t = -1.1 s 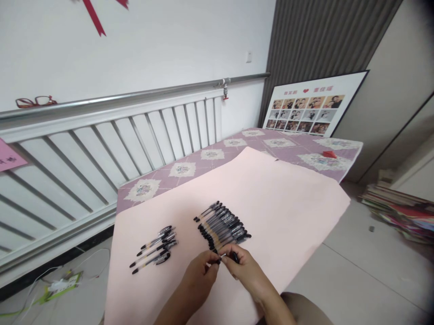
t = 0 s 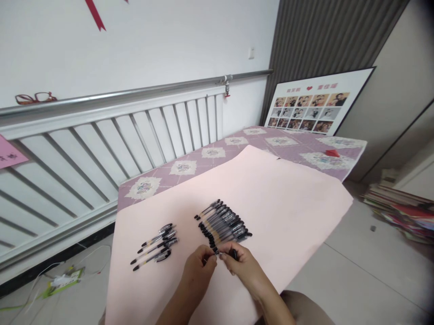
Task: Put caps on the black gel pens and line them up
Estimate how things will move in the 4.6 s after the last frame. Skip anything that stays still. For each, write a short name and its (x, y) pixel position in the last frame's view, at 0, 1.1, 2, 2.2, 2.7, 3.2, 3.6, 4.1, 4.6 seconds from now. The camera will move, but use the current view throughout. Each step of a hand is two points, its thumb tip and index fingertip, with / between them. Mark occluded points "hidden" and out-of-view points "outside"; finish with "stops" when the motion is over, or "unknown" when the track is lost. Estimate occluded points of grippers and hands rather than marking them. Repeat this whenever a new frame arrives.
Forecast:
black gel pen: (207, 259) (204, 256) (152, 276) (151, 274) (148, 274) stops
clear pen cap with black clip: (229, 254) (235, 246) (202, 260) (190, 261) (183, 259) (174, 264) (170, 261) (175, 254) (171, 255)
left hand: (213, 257)/(214, 261) (210, 255)/(213, 258) (171, 264)/(174, 267) (169, 264)/(173, 267) (162, 272)/(168, 263) (157, 271)/(161, 271) (157, 269)/(162, 268) stops
right hand: (221, 252)/(220, 251) (233, 238)/(228, 239) (197, 260)/(194, 256) (189, 261)/(188, 259) (188, 259)/(183, 259) (181, 260)/(178, 263) (179, 258)/(174, 261) (182, 252)/(178, 254) (181, 253)/(173, 248)

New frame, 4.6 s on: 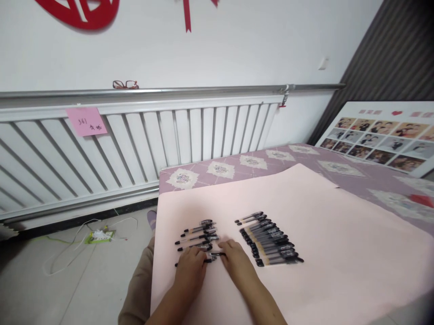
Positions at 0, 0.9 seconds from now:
left hand: (203, 260)/(207, 261) (226, 270)/(231, 270)
right hand: (225, 255)/(217, 247) (282, 252)/(275, 248)

